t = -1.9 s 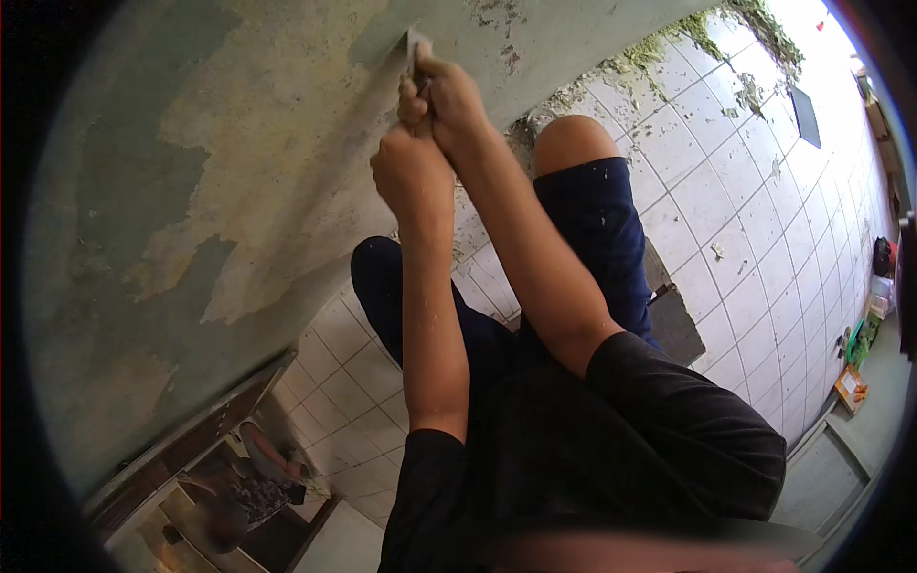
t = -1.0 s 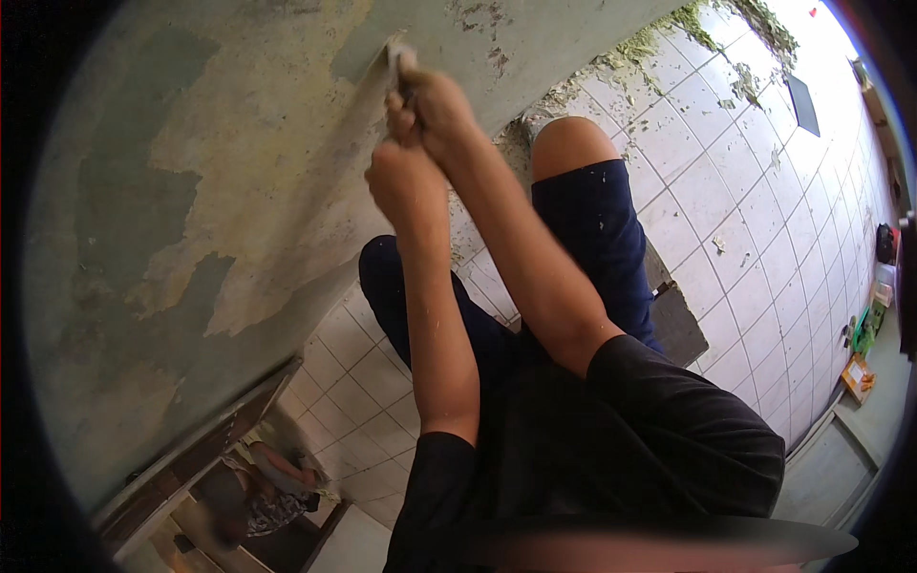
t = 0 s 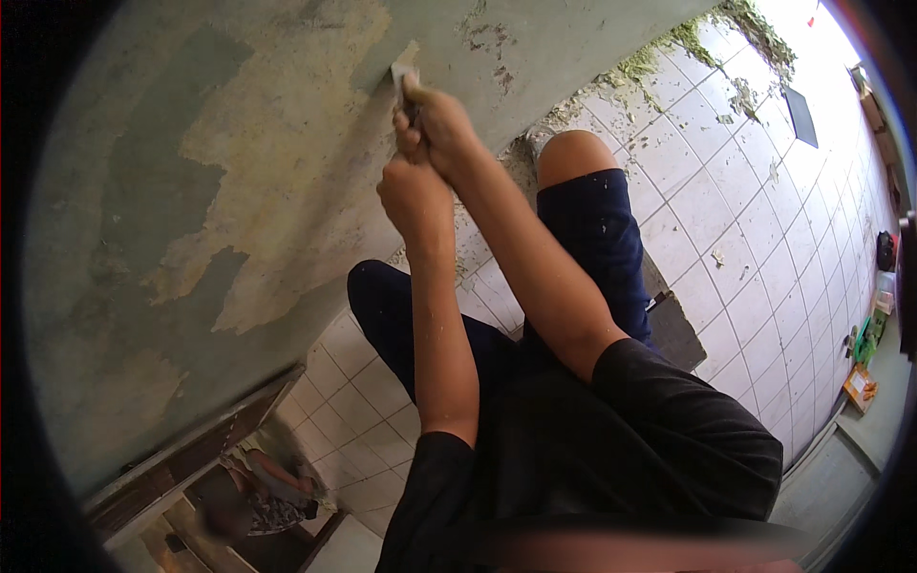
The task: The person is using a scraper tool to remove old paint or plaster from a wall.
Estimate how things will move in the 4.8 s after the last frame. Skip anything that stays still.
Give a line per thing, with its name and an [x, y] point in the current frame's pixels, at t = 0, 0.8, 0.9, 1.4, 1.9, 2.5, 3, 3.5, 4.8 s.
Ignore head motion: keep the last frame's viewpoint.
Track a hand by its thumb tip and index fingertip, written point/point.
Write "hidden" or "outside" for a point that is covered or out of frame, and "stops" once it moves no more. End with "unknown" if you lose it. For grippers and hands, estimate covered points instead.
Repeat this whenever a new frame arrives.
metal scraper with wooden handle: [408, 106] [430, 129] [434, 126] [412, 149] [420, 147] [423, 144] [418, 146] stops
left hand: [415, 125]/[426, 159] [409, 123]/[432, 173] [407, 119]/[424, 162] [399, 118]/[403, 135] [405, 112]/[400, 139] [399, 103]/[400, 131] [395, 107]/[399, 131] [392, 102]/[397, 122] [386, 109]/[396, 139]
right hand: [407, 77]/[399, 106] [418, 117]/[420, 143] [418, 114]/[428, 139] [412, 141]/[416, 175] [431, 153]/[428, 178] [431, 160]/[431, 186] [427, 160]/[428, 190] [420, 158]/[424, 187] [425, 159]/[419, 127]

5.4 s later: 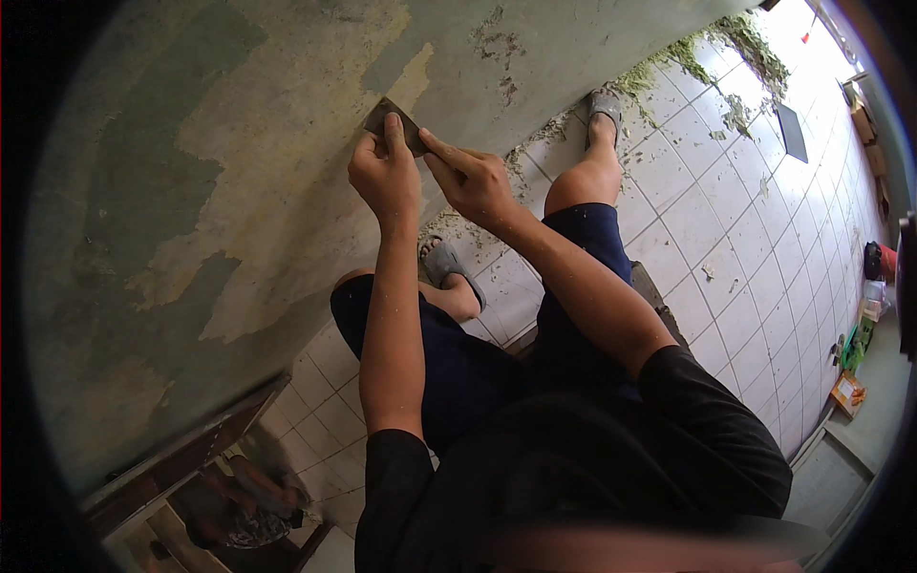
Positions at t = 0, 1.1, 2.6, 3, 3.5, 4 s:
metal scraper with wooden handle: [423, 148] [418, 152] [410, 149] [412, 153] [411, 131] [415, 150]

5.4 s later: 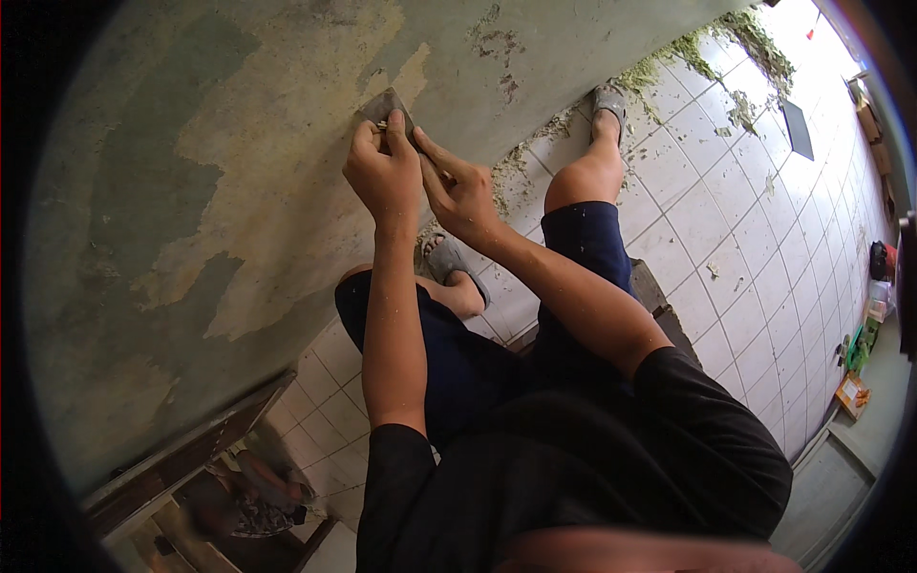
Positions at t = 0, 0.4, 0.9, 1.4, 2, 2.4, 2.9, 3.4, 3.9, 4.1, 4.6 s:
metal scraper with wooden handle: [414, 143] [415, 133] [417, 129] [419, 131] [423, 114] [426, 114] [427, 114] [429, 116] [437, 103] [438, 117] [447, 97]
left hand: [397, 112]/[393, 143] [397, 102]/[393, 130] [400, 93]/[395, 124] [403, 95]/[399, 123] [404, 80]/[400, 110] [407, 82]/[404, 109] [409, 81]/[405, 111] [412, 81]/[405, 114] [421, 68]/[413, 99] [423, 79]/[417, 110] [430, 62]/[423, 92]
right hand: [421, 164]/[420, 131] [422, 156]/[422, 119] [425, 148]/[424, 116] [427, 149]/[428, 116] [429, 136]/[428, 101] [433, 138]/[432, 105] [435, 139]/[435, 107] [437, 137]/[438, 108] [445, 125]/[444, 95] [446, 135]/[444, 105] [455, 117]/[456, 87]

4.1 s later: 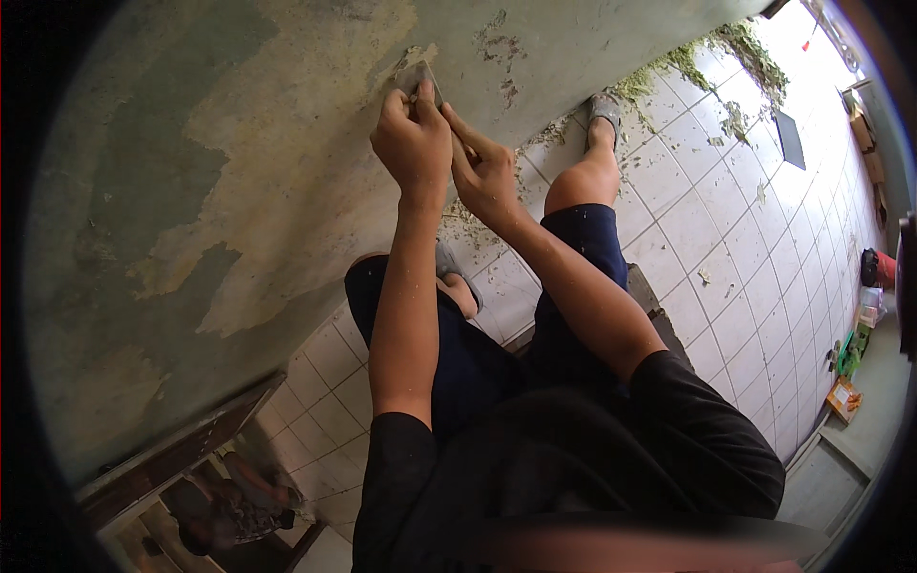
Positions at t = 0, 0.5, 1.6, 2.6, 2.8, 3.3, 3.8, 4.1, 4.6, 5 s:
metal scraper with wooden handle: [443, 116] [453, 97] [416, 144] [406, 141] [403, 140] [391, 115] [406, 139] [410, 137] [403, 127] [409, 124]
left hand: [431, 78]/[422, 108] [438, 62]/[429, 91] [402, 113]/[397, 144] [386, 109]/[389, 142] [384, 111]/[388, 144] [375, 89]/[380, 124] [388, 109]/[390, 141] [388, 106]/[393, 138] [380, 96]/[386, 129] [389, 96]/[392, 129]
right hand: [450, 134]/[449, 105] [460, 117]/[461, 88] [424, 166]/[424, 130] [418, 163]/[410, 124] [420, 162]/[409, 126] [409, 139]/[397, 102] [420, 164]/[411, 126] [420, 161]/[412, 123] [416, 150]/[405, 110] [422, 152]/[412, 113]

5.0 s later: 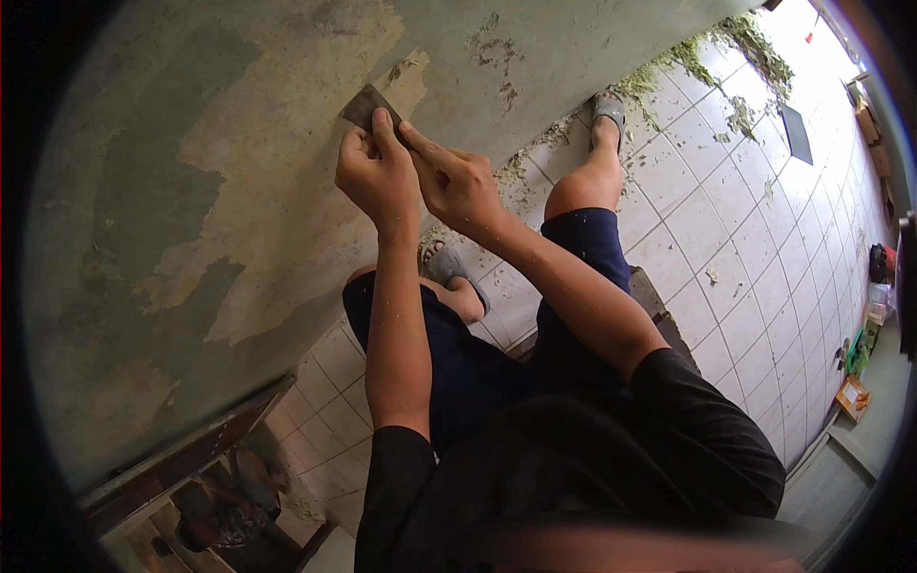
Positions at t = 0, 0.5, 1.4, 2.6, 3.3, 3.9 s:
metal scraper with wooden handle: [403, 138] [398, 138] [407, 142] [404, 116] [408, 124] [420, 131]
left hand: [381, 111]/[386, 143] [380, 110]/[386, 144] [381, 101]/[384, 138] [386, 100]/[390, 134] [390, 92]/[391, 131] [399, 100]/[399, 134]
right hand: [417, 166]/[405, 127] [418, 165]/[406, 126] [421, 159]/[408, 122] [425, 156]/[414, 116] [426, 151]/[415, 112] [433, 154]/[423, 114]

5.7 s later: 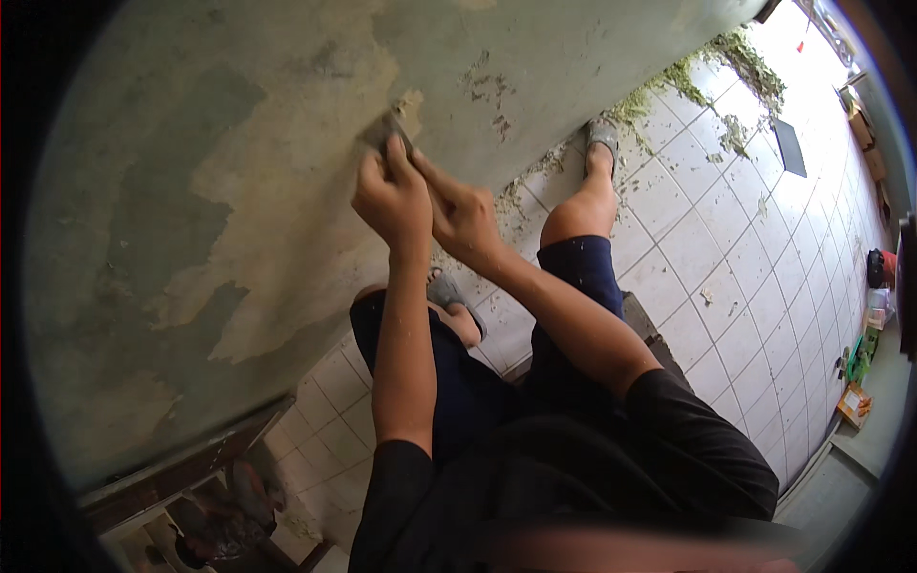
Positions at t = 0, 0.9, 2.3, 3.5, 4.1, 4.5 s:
metal scraper with wooden handle: [415, 163] [425, 151] [427, 132] [441, 152] [448, 159] [452, 156]
left hand: [397, 129]/[397, 161] [407, 121]/[408, 156] [412, 96]/[413, 130] [416, 115]/[417, 148] [440, 129]/[432, 157] [440, 128]/[433, 157]
right hand: [427, 187]/[422, 147] [434, 179]/[430, 141] [439, 160]/[435, 116] [447, 184]/[445, 137] [454, 179]/[453, 138] [459, 177]/[451, 143]

